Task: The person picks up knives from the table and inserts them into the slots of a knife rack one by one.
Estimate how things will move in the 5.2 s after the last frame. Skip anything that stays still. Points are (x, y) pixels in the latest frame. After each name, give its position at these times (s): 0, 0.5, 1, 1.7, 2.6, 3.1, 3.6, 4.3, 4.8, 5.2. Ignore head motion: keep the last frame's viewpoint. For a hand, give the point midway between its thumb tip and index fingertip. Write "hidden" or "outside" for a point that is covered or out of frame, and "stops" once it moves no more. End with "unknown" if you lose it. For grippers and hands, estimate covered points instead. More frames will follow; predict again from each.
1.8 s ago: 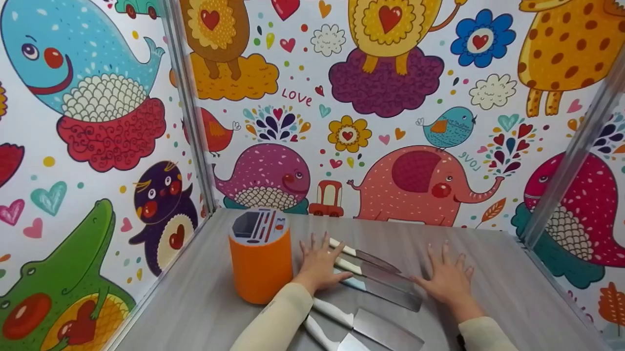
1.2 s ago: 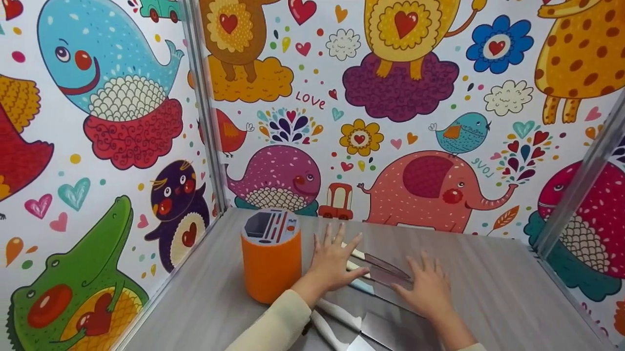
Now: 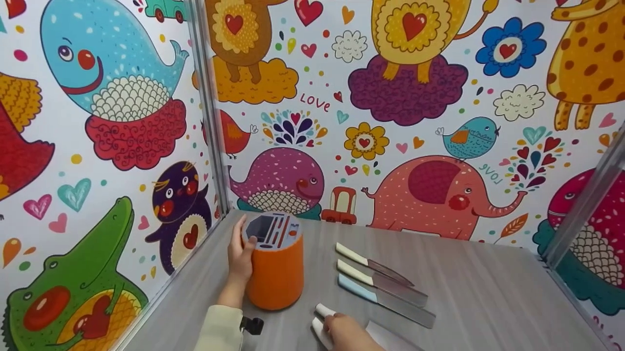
white-handled pointed chef's knife: (323, 334) hidden hidden (364, 307) (363, 297) (354, 299) (350, 301) (337, 293) (316, 282) (297, 265)
left hand: (250, 229) (252, 230) (252, 231) (250, 227) (309, 249) (351, 270) (353, 272) (342, 265) (325, 252) (306, 244)

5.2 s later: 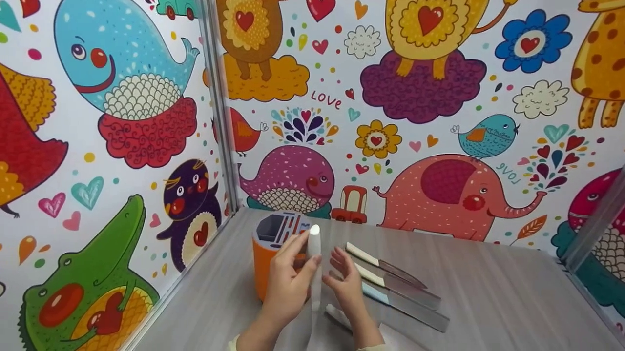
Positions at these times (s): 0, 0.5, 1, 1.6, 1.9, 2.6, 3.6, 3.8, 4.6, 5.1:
white-handled pointed chef's knife: (315, 276) (298, 267) (286, 262) (274, 215) (285, 205) (288, 198) (293, 202) stops
left hand: (318, 245) (292, 237) (274, 233) (266, 194) (276, 181) (279, 170) (291, 182) (294, 187) (296, 199) (295, 199)
right hand: (328, 264) (306, 274) stops

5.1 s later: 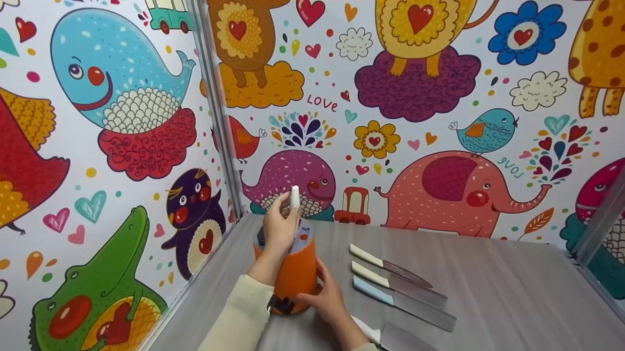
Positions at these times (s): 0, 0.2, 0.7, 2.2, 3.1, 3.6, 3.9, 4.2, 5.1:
white-handled cleaver: (391, 337) (391, 337) (391, 337) (373, 336) (376, 334) (376, 316) (373, 306) (372, 293) (356, 287)
left hand: (293, 203) (285, 205) (266, 237) (271, 252) (270, 252) (271, 252) (271, 252) (271, 252) (253, 245)
right hand: (305, 278) (305, 278) (306, 278) (336, 310) (352, 329) (349, 304) (346, 292) (351, 275) (352, 262)

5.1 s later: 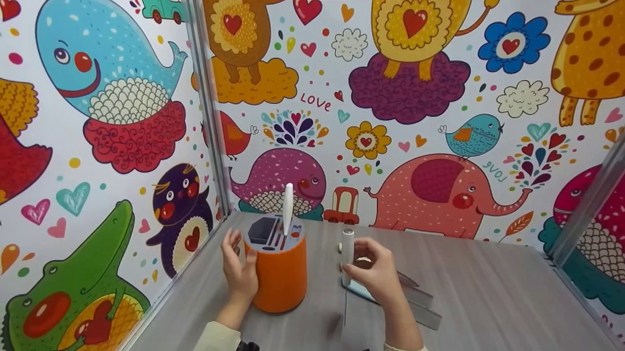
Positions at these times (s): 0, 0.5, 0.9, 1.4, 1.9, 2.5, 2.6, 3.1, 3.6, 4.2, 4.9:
white-handled cleaver: (347, 285) (333, 285) (319, 285) (312, 287) (305, 289) (301, 286) (299, 285) (287, 280) (278, 277) (271, 250) (277, 210)
left hand: (243, 242) (258, 243) (301, 258) (308, 261) (307, 261) (297, 256) (296, 255) (283, 250) (264, 246) (251, 225) (272, 187)
right hand: (344, 260) (331, 260) (314, 265) (302, 268) (296, 270) (297, 271) (300, 270) (313, 266) (300, 275) stops

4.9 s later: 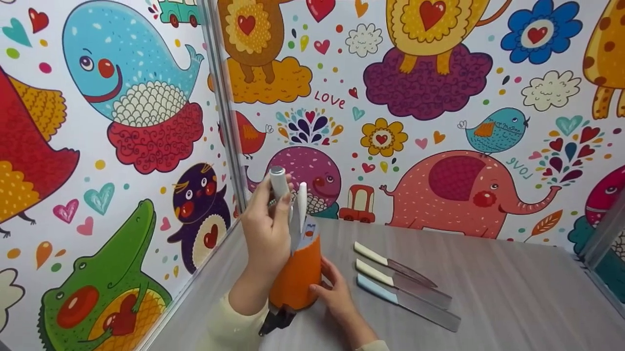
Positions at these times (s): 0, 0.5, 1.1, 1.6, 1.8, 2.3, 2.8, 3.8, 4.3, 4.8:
left hand: (285, 187) (289, 178) (291, 182) (290, 194) (290, 198) (294, 205) (293, 209) (273, 225) (273, 246) (277, 249)

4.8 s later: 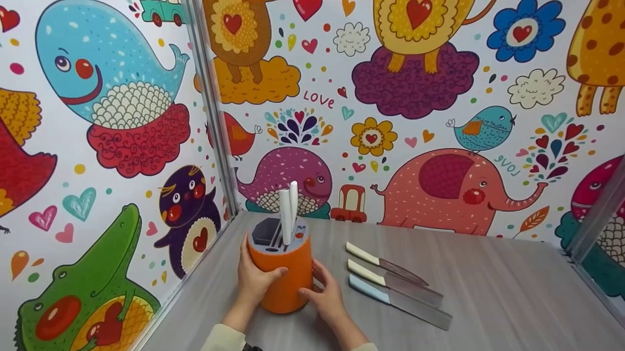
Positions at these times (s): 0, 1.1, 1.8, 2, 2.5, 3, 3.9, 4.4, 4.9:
blue-handled knife: (397, 300) (396, 300) (397, 301) (397, 301) (396, 301) (389, 293) (381, 276) (369, 265) (351, 267)
right hand: (304, 275) (369, 287) (372, 295) (372, 296) (372, 293) (369, 282) (367, 259) (365, 252) (347, 253)

